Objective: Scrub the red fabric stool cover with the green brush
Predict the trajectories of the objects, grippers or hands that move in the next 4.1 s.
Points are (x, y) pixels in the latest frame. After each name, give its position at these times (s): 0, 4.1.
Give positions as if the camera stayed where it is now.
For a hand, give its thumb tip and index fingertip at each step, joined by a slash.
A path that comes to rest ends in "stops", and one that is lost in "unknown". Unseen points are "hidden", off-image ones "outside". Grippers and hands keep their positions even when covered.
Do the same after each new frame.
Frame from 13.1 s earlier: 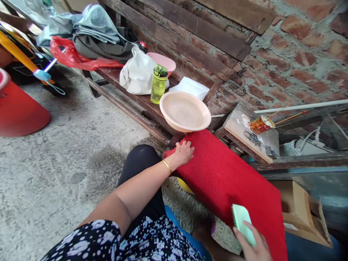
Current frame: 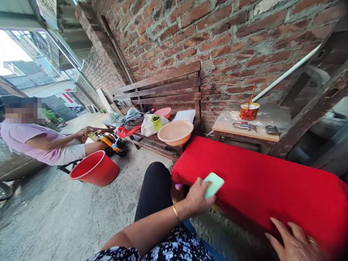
left hand: (214, 202)/(211, 186) (210, 164)/(209, 155)

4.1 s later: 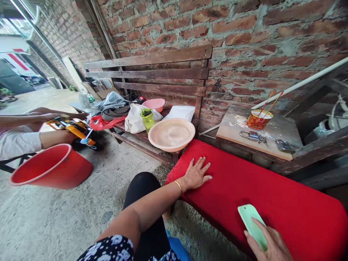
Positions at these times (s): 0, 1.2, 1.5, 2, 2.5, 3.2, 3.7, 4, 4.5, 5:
light green scrub brush: hidden (245, 209) outside outside (275, 249) outside (243, 220) outside (227, 207) (338, 256)

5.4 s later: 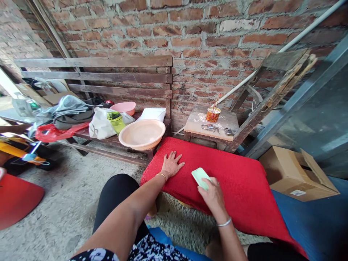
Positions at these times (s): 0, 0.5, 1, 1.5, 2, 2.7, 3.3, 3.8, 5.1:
light green scrub brush: (202, 178) (242, 183) (231, 178) (208, 171) (242, 178) (190, 175) (261, 185) (204, 169) (234, 168)
right hand: (202, 185)/(202, 179) (237, 188)/(242, 186) (228, 184)/(231, 182) (204, 177)/(207, 173) (236, 181)/(240, 180) (189, 182)/(190, 177) (250, 186)/(257, 185) (202, 174)/(204, 170) (229, 171)/(234, 170)

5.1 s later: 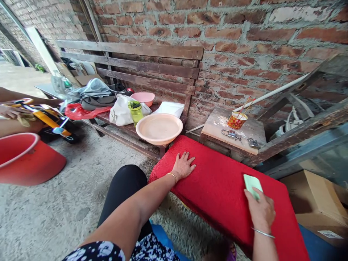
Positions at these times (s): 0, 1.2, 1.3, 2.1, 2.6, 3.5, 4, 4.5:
light green scrub brush: (253, 186) (262, 186) (277, 194) (227, 162) (243, 169) (274, 185) (207, 162) (276, 197)
right hand: (248, 188)/(252, 188) (256, 187)/(261, 188) (264, 190)/(273, 194) (224, 167)/(227, 164) (239, 172)/(245, 172) (266, 184)/(271, 185) (203, 167)/(206, 163) (267, 196)/(271, 195)

